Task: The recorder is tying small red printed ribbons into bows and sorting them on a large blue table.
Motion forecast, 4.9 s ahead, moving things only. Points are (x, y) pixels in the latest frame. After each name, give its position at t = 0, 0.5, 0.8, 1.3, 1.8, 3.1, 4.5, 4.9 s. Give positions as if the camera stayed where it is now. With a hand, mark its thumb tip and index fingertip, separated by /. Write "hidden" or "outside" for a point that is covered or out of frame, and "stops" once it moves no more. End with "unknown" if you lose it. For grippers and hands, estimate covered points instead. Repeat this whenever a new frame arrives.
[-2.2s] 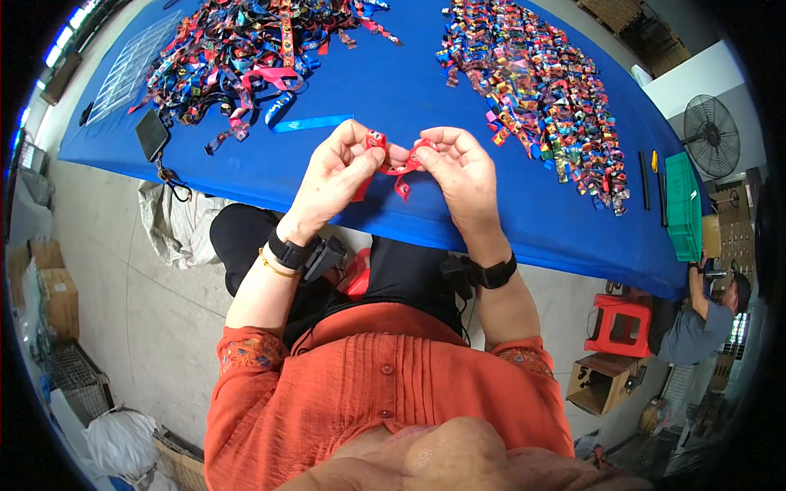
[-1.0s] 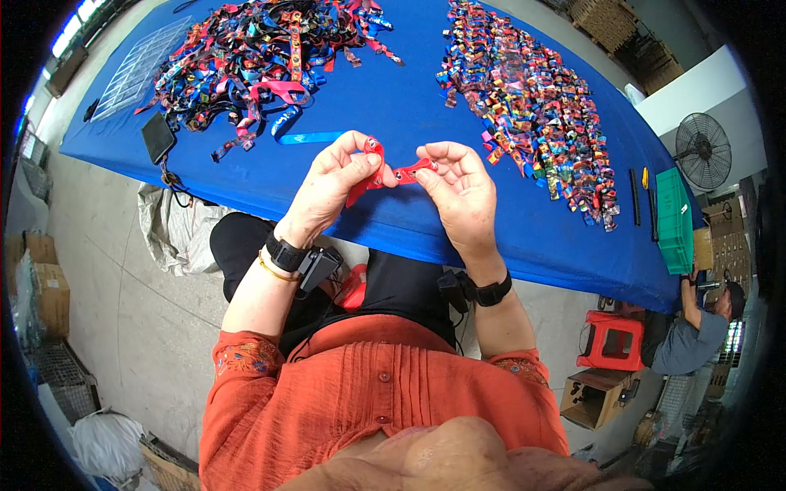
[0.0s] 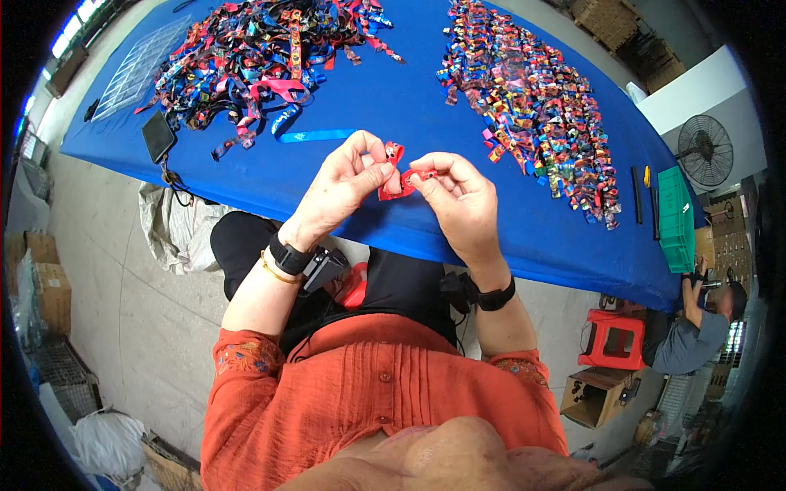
red printed ribbon: (398, 182) (398, 176) (399, 185) (401, 188) (407, 199) (412, 189) (404, 205) (395, 196)
left hand: (391, 164)/(384, 160) (370, 146)/(366, 137) (382, 160)/(390, 157) (410, 186)/(412, 179) (409, 193)/(408, 192) (391, 184)/(389, 176) (408, 199)/(399, 195) (401, 188)/(387, 186)
right hand: (417, 179)/(418, 166) (428, 175)/(438, 155) (420, 182)/(432, 154) (419, 190)/(428, 135) (420, 176)/(411, 172) (418, 187)/(417, 186) (412, 186)/(407, 190) (415, 200)/(421, 194)

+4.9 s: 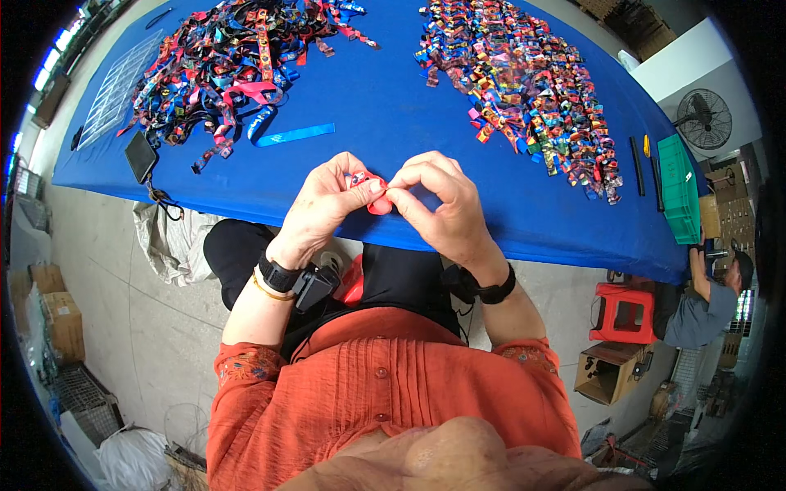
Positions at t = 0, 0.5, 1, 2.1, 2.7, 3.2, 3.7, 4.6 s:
red printed ribbon: (375, 191) (376, 195) (388, 196) (375, 197) (362, 189) (374, 206) (383, 219) (391, 242)
left hand: (380, 182)/(367, 181) (376, 198)/(363, 192) (389, 208)/(366, 198) (372, 203)/(357, 204) (355, 190)/(340, 193) (360, 214)/(357, 212) (364, 232)/(357, 233) (360, 255)/(348, 259)
right hand: (396, 193)/(401, 187) (395, 208)/(398, 200) (402, 200)/(397, 180) (386, 199)/(387, 180) (371, 197)/(372, 183) (377, 191)/(367, 197) (384, 204)/(379, 208) (380, 221)/(380, 229)

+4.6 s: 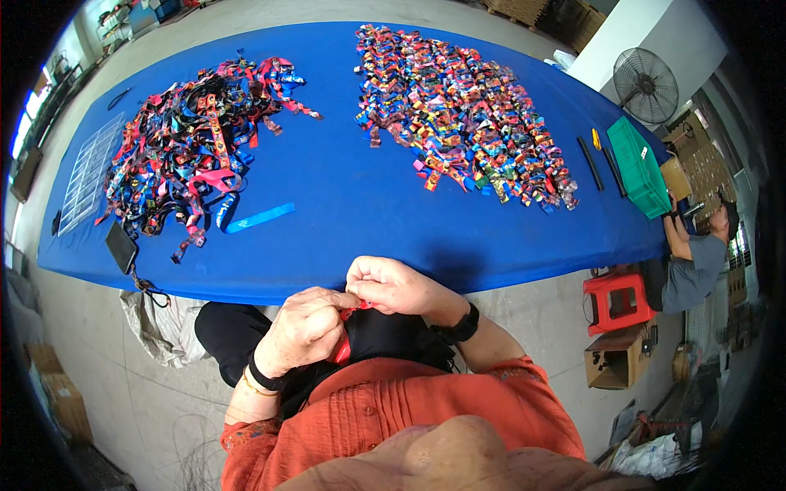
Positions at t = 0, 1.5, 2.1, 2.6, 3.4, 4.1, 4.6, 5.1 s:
red printed ribbon: (362, 304) (351, 267) (354, 258) (348, 270) (357, 250) (358, 166) (355, 146) (350, 153)
left hand: (337, 322)/(326, 327) (339, 297)/(334, 299) (344, 289)/(345, 287) (316, 266)/(334, 250) (350, 247)/(351, 250) (355, 163)/(352, 166) (329, 136)/(343, 149) (336, 148)/(344, 149)
right hand: (349, 287)/(351, 294) (360, 262)/(357, 263) (374, 230)/(371, 231) (362, 251)/(360, 244) (363, 233)/(362, 233) (369, 144)/(368, 142) (367, 137)/(363, 139) (362, 143)/(358, 149)

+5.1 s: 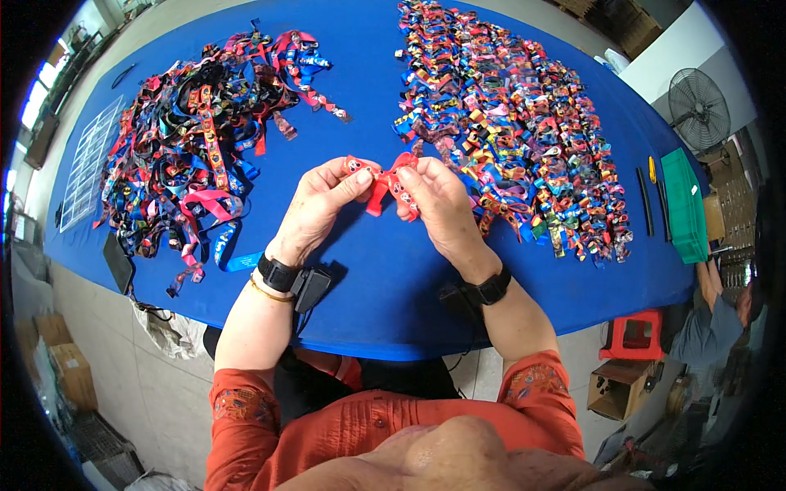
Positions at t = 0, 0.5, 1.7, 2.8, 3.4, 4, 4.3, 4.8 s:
red printed ribbon: (386, 180) (380, 189) (378, 194) (381, 196) (393, 179) (384, 188) (389, 200) (395, 208)
left hand: (368, 175)/(378, 172) (373, 182)/(380, 186) (369, 181)/(378, 194) (376, 192)/(381, 195) (363, 181)/(361, 169) (369, 187)/(382, 180) (376, 190)/(384, 176) (384, 205)/(392, 200)
right hand: (403, 170)/(397, 175) (397, 175)/(394, 182) (399, 183)/(393, 180) (397, 187)/(395, 186) (414, 168)/(415, 177) (429, 162)/(421, 158) (409, 177)/(401, 183) (402, 183)/(400, 191)

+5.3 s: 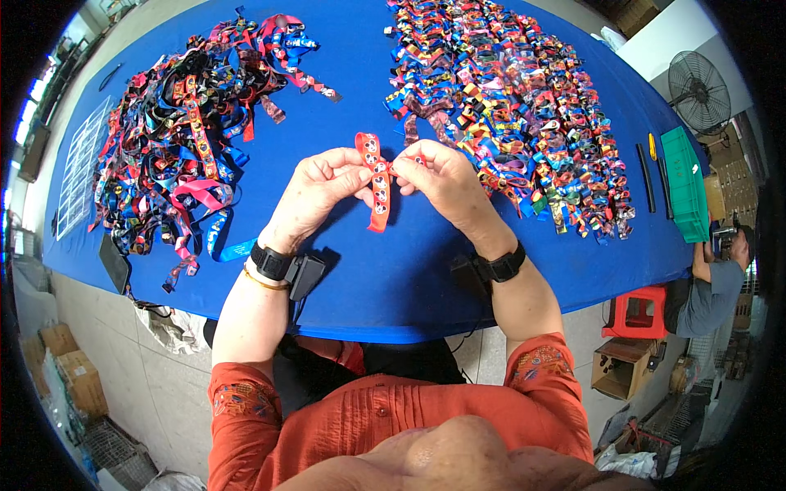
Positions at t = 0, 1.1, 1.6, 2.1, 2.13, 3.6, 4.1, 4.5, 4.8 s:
red printed ribbon: (381, 172) (391, 182) (379, 173) (377, 176) (377, 175) (370, 186) (371, 165) stops
left hand: (367, 169)/(376, 165) (379, 188)/(392, 185) (369, 172)/(377, 173) (372, 174)/(376, 175) (371, 173)/(375, 174) (362, 163)/(370, 169) (357, 158)/(358, 155) (364, 164)/(364, 157) (364, 164)/(368, 157)
right hand: (396, 164)/(395, 171) (394, 161)/(393, 166) (395, 158)/(395, 167) (392, 167)/(392, 175) (392, 167)/(391, 174) (378, 188)/(380, 193) (373, 184)/(373, 170) (378, 176)/(374, 171) (381, 169)/(380, 167)

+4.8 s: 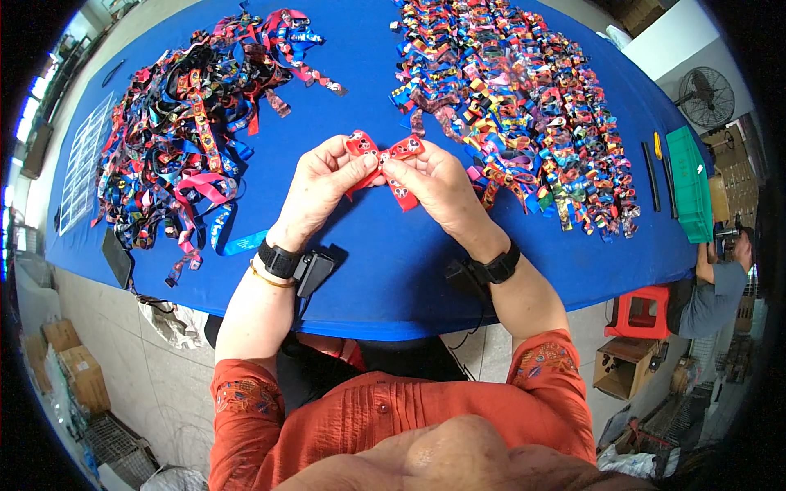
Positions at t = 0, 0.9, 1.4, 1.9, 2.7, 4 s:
red printed ribbon: (383, 160) (378, 169) (381, 174) (380, 176) (372, 184) (365, 186)
left hand: (372, 158)/(375, 150) (363, 153)/(367, 160) (371, 166)/(369, 162) (374, 171)/(362, 172) (369, 175)/(355, 174) (352, 173)/(341, 166)
right hand: (388, 163)/(387, 160) (384, 171)/(380, 177) (385, 177)/(383, 180) (385, 183)/(391, 168) (389, 193)/(380, 185) (389, 194)/(380, 182)

